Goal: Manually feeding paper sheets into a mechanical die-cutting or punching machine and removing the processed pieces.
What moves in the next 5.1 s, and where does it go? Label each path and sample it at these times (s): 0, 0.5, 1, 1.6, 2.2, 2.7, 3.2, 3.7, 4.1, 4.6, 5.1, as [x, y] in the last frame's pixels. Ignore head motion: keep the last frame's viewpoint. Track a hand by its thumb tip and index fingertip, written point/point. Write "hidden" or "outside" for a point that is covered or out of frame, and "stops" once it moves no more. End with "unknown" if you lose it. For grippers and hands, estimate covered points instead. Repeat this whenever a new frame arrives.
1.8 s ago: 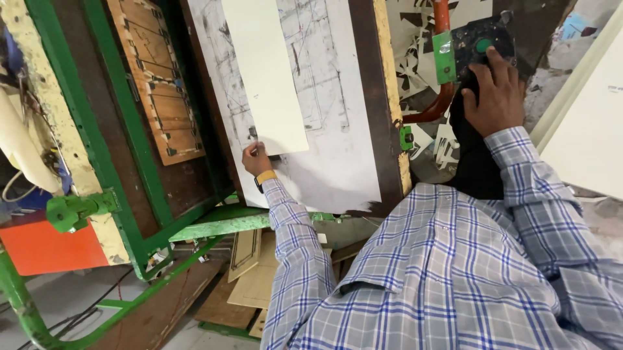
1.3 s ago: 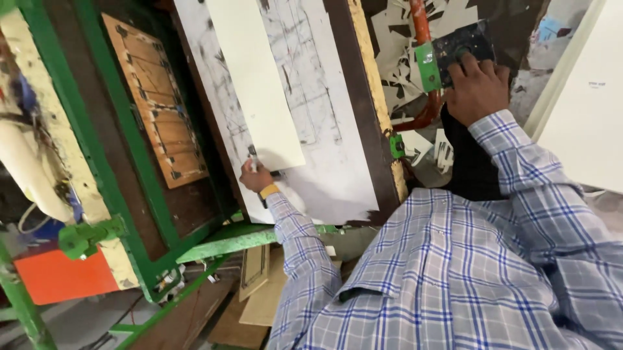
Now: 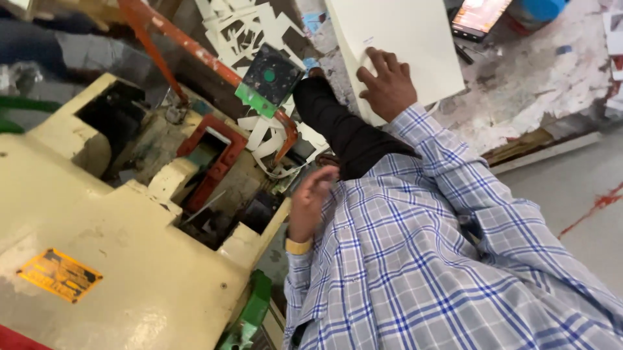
long cream paper sheet: [394, 34] [394, 34] [394, 34] [349, 36] [136, 187] [132, 192] [119, 214] [61, 229] stops
left hand: [321, 180]/[328, 168] [300, 204]/[304, 189] [308, 221]/[314, 204] [318, 105]/[324, 101] [79, 289]/[65, 277] [169, 255]/[162, 260] [184, 281]/[173, 286] [236, 255]/[232, 242] [284, 252]/[286, 238] [303, 209]/[308, 196] [303, 180]/[310, 171]
right hand: [364, 94]/[363, 77] [363, 88]/[362, 83] [361, 95]/[357, 81] [391, 63]/[416, 33] [371, 99]/[386, 61] [262, 125]/[242, 102] [276, 117]/[256, 85] [270, 113]/[247, 89] [312, 112]/[315, 88] [345, 104]/[342, 86] [345, 102]/[337, 84]

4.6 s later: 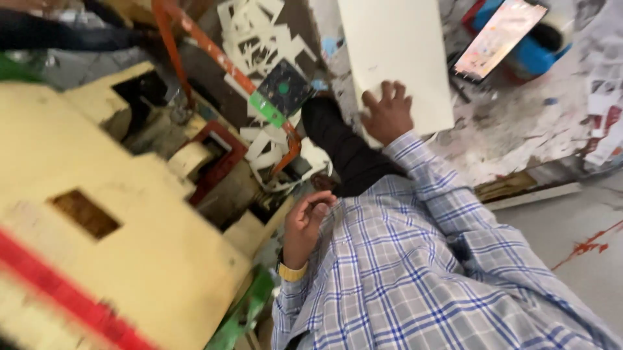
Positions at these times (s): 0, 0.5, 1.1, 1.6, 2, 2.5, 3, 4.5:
long cream paper sheet: [394, 44] [394, 44] [394, 44] [395, 21] [255, 74] [117, 211] [132, 198] hidden
left hand: [325, 204]/[329, 194] [325, 179]/[331, 172] [342, 126]/[348, 121] [374, 108]/[386, 115] [203, 117]/[201, 105] [123, 274]/[118, 267] [179, 259]/[175, 264] [314, 181]/[320, 174]
right hand: [365, 115]/[365, 97] [365, 112]/[360, 95] [364, 114]/[363, 93] [378, 91]/[371, 85] [344, 112]/[338, 100] [303, 145]/[296, 137] [286, 133]/[268, 108] [352, 120]/[353, 104]

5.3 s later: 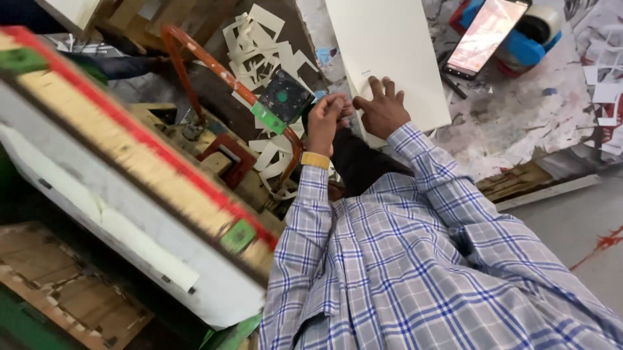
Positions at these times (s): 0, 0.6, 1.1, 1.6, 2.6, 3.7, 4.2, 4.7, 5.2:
long cream paper sheet: [385, 44] [389, 47] [161, 166] [123, 221] hidden hidden [107, 240] [107, 240] hidden
long cream paper sheet: hidden hidden [398, 73] [398, 73] [398, 73] [398, 73] [396, 68] [305, 73] [97, 192]
left hand: [338, 100]/[344, 96] [371, 126]/[377, 129] [120, 193]/[118, 178] [167, 267]/[158, 268] unknown
right hand: [365, 115]/[357, 102] [370, 97]/[370, 84] [331, 137]/[323, 128] [293, 150]/[283, 139] [368, 132]/[367, 107] [373, 130]/[369, 118] [374, 127]/[367, 117] [364, 133]/[360, 120] [337, 158]/[328, 150]

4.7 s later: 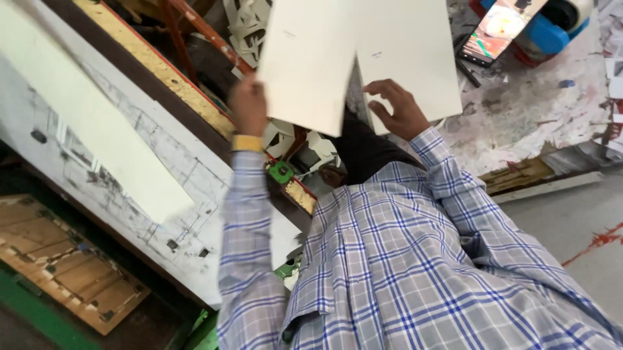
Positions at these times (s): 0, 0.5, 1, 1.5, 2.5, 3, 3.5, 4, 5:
long cream paper sheet: [310, 44] [88, 157] [147, 182] [136, 174] hidden hidden hidden [106, 156] hidden
long cream paper sheet: [409, 44] [409, 44] [409, 44] [409, 44] [409, 44] [409, 44] [409, 44] [406, 45] [130, 207]
left hand: [262, 86]/[265, 83] [95, 255]/[92, 247] [174, 250]/[168, 255] [183, 249]/[179, 251] [334, 207]/[337, 196] [327, 213]/[333, 202] [323, 256]/[331, 242] [381, 117]/[386, 116] [125, 270]/[115, 265]
right hand: [369, 103]/[366, 89] [340, 129]/[330, 120] [290, 118]/[283, 104] [300, 117]/[288, 86] [378, 109]/[376, 99] [372, 112]/[375, 95] [378, 109]/[371, 100] [377, 90]/[377, 99] [345, 119]/[346, 91]

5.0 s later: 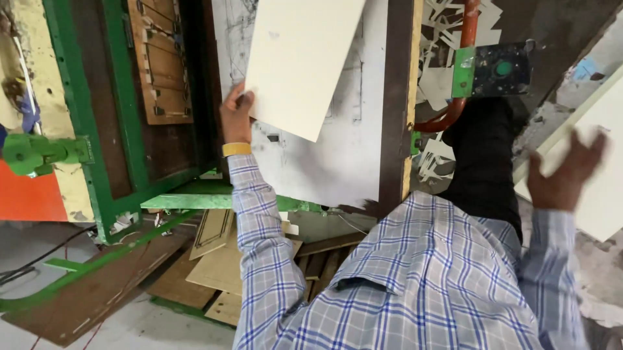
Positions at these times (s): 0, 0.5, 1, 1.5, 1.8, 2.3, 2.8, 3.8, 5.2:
long cream paper sheet: [302, 49] [286, 48] [304, 48] [304, 48] [304, 48] [304, 48] [304, 48] hidden hidden
long cream paper sheet: [596, 126] [596, 126] [596, 126] [596, 126] [596, 126] [596, 126] [596, 126] [507, 68] [275, 32]
left hand: [253, 93]/[249, 81] [266, 122]/[261, 123] [243, 156]/[238, 143] [447, 199]/[455, 190] [477, 204]/[481, 199] [486, 210]/[489, 205] [478, 255]/[491, 246] [473, 53]/[485, 44] [254, 134]/[252, 128]
right hand: [531, 162]/[570, 143] [479, 113]/[496, 87] [545, 173]/[581, 163] [553, 188]/[574, 181] [559, 189]/[580, 179] [561, 192]/[576, 180] [555, 187]/[573, 177] [573, 185]/[591, 173] [458, 118]/[489, 84]

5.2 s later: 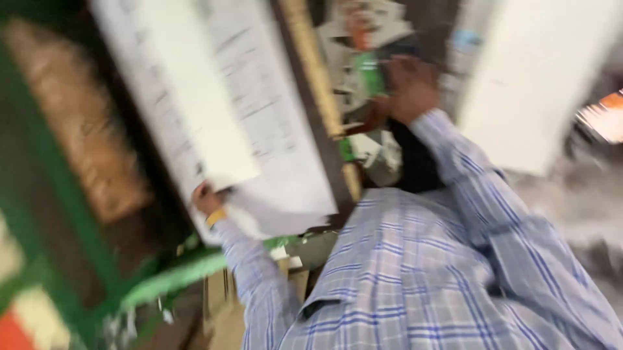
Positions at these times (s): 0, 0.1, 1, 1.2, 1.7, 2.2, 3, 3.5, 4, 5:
long cream paper sheet: [193, 83] [192, 63] hidden hidden hidden [196, 76] [196, 76] [196, 76] hidden hidden
long cream paper sheet: [540, 73] [540, 73] [540, 73] [540, 73] [540, 73] [540, 73] [586, 42] [557, 31] outside [198, 91]
left hand: [209, 183]/[206, 177] [213, 186]/[206, 180] [415, 171]/[419, 165] [421, 167]/[427, 163] [446, 154]/[450, 150] [475, 103]/[478, 103] [487, 144]/[489, 152] [438, 105]/[440, 102] [231, 138]/[225, 118] [211, 189]/[210, 188]
right hand: [379, 98]/[390, 61] [394, 88]/[400, 52] [484, 138]/[493, 120] [485, 138]/[496, 121] [483, 136]/[493, 117] [486, 139]/[493, 123] [499, 140]/[506, 118] [610, 156]/outside [498, 154]/[504, 137] [385, 114]/[391, 87]

